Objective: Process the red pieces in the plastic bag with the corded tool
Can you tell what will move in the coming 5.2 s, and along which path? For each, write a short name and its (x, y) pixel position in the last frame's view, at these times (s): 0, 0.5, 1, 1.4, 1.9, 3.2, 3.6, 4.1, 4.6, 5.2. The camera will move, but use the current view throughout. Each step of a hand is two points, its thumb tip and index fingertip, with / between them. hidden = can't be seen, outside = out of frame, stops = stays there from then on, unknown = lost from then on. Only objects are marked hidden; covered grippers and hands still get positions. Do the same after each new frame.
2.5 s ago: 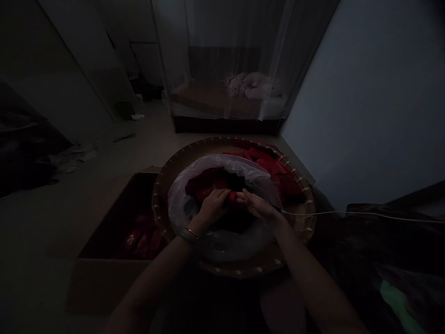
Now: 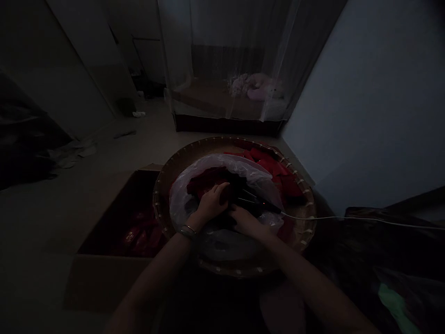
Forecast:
right hand: (234, 226)/(224, 219) (238, 206)/(234, 196) (251, 191)/(243, 190) (252, 191)/(244, 189) (252, 191)/(244, 188) (253, 172)/(243, 169) (249, 171)/(235, 169) (242, 181)/(235, 173) (243, 181)/(239, 174) (226, 197)/(229, 178)

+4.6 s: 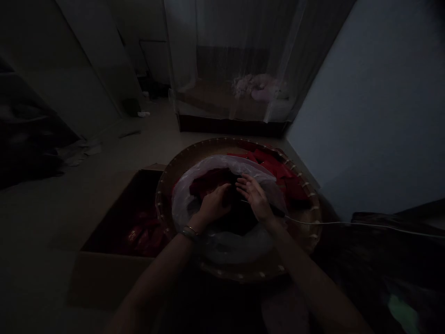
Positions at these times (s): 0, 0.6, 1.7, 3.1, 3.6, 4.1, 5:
left hand: (228, 205)/(230, 185) (228, 204)/(229, 184) (229, 206)/(229, 185) (227, 204)/(229, 187) (229, 201)/(232, 192) (224, 192)/(227, 193) (225, 192)/(228, 189)
right hand: (246, 183)/(242, 176) (229, 199)/(232, 179) (235, 195)/(227, 188) (231, 194)/(231, 194) (234, 188)/(235, 190) (232, 190)/(232, 190) (234, 193)/(229, 192)

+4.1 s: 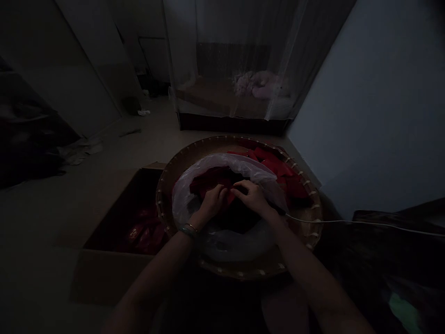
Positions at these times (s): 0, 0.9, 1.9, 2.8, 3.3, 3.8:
red foil packet: (229, 196) (229, 197) (226, 198) (228, 202) (229, 202) (228, 206)
left hand: (225, 190)/(227, 191) (226, 190)/(228, 188) (221, 196)/(224, 199) (225, 204)/(230, 203) (226, 203)/(228, 202) (230, 202)/(230, 202)
right hand: (233, 188)/(233, 188) (234, 191)/(230, 190) (239, 199)/(235, 197) (231, 198)/(229, 199) (234, 192)/(227, 190) (230, 203)/(231, 206)

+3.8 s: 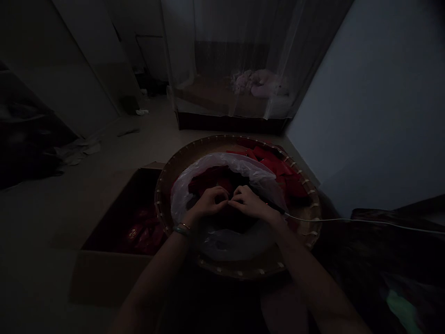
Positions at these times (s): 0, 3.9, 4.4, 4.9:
right hand: (229, 203)/(230, 205) (232, 197)/(229, 197) stops

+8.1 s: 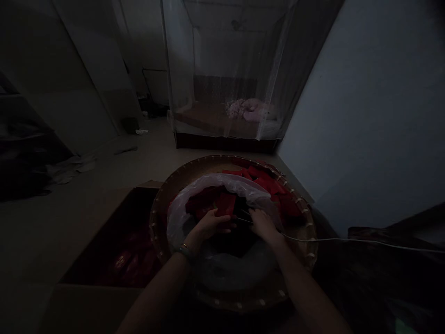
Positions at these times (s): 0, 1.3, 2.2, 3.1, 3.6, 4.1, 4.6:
red foil packet: (225, 207) (239, 226) (235, 220) (227, 208) (241, 229) hidden hidden
black corded heat sealer: (250, 214) (261, 206) (258, 209) (254, 222) (262, 226) (272, 231) (272, 231)
left hand: (233, 217)/(230, 212) (240, 240)/(237, 237) (240, 236)/(237, 232) (234, 223)/(232, 220) (239, 249)/(239, 247) unknown
right hand: (254, 225)/(249, 214) (257, 212)/(254, 204) (250, 214)/(249, 205) (253, 229)/(249, 216) (245, 210)/(247, 219) (263, 201)/(250, 201) (251, 206)/(245, 213)

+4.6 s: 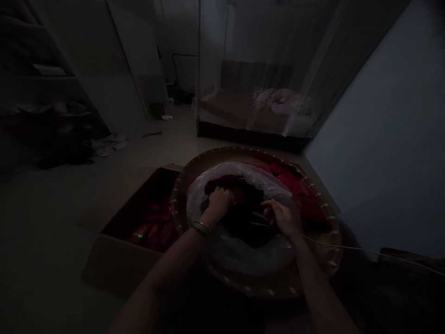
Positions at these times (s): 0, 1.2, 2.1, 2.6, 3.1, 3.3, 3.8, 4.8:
red foil packet: (235, 197) (250, 205) (249, 206) (250, 206) (254, 208) (257, 203) (252, 211) (252, 207)
left hand: (227, 198)/(228, 196) (246, 208)/(249, 209) (244, 204)/(247, 202) (243, 203)/(246, 202) (247, 208)/(249, 208) (246, 203)/(248, 197) (244, 197)/(249, 202) (239, 208)/(242, 198)
right hand: (271, 200)/(262, 206) (260, 207)/(255, 196) (258, 208)/(254, 194) (261, 207)/(254, 195) (254, 209)/(257, 216) (261, 205)/(261, 205) (261, 206)/(250, 213) (269, 202)/(261, 205)

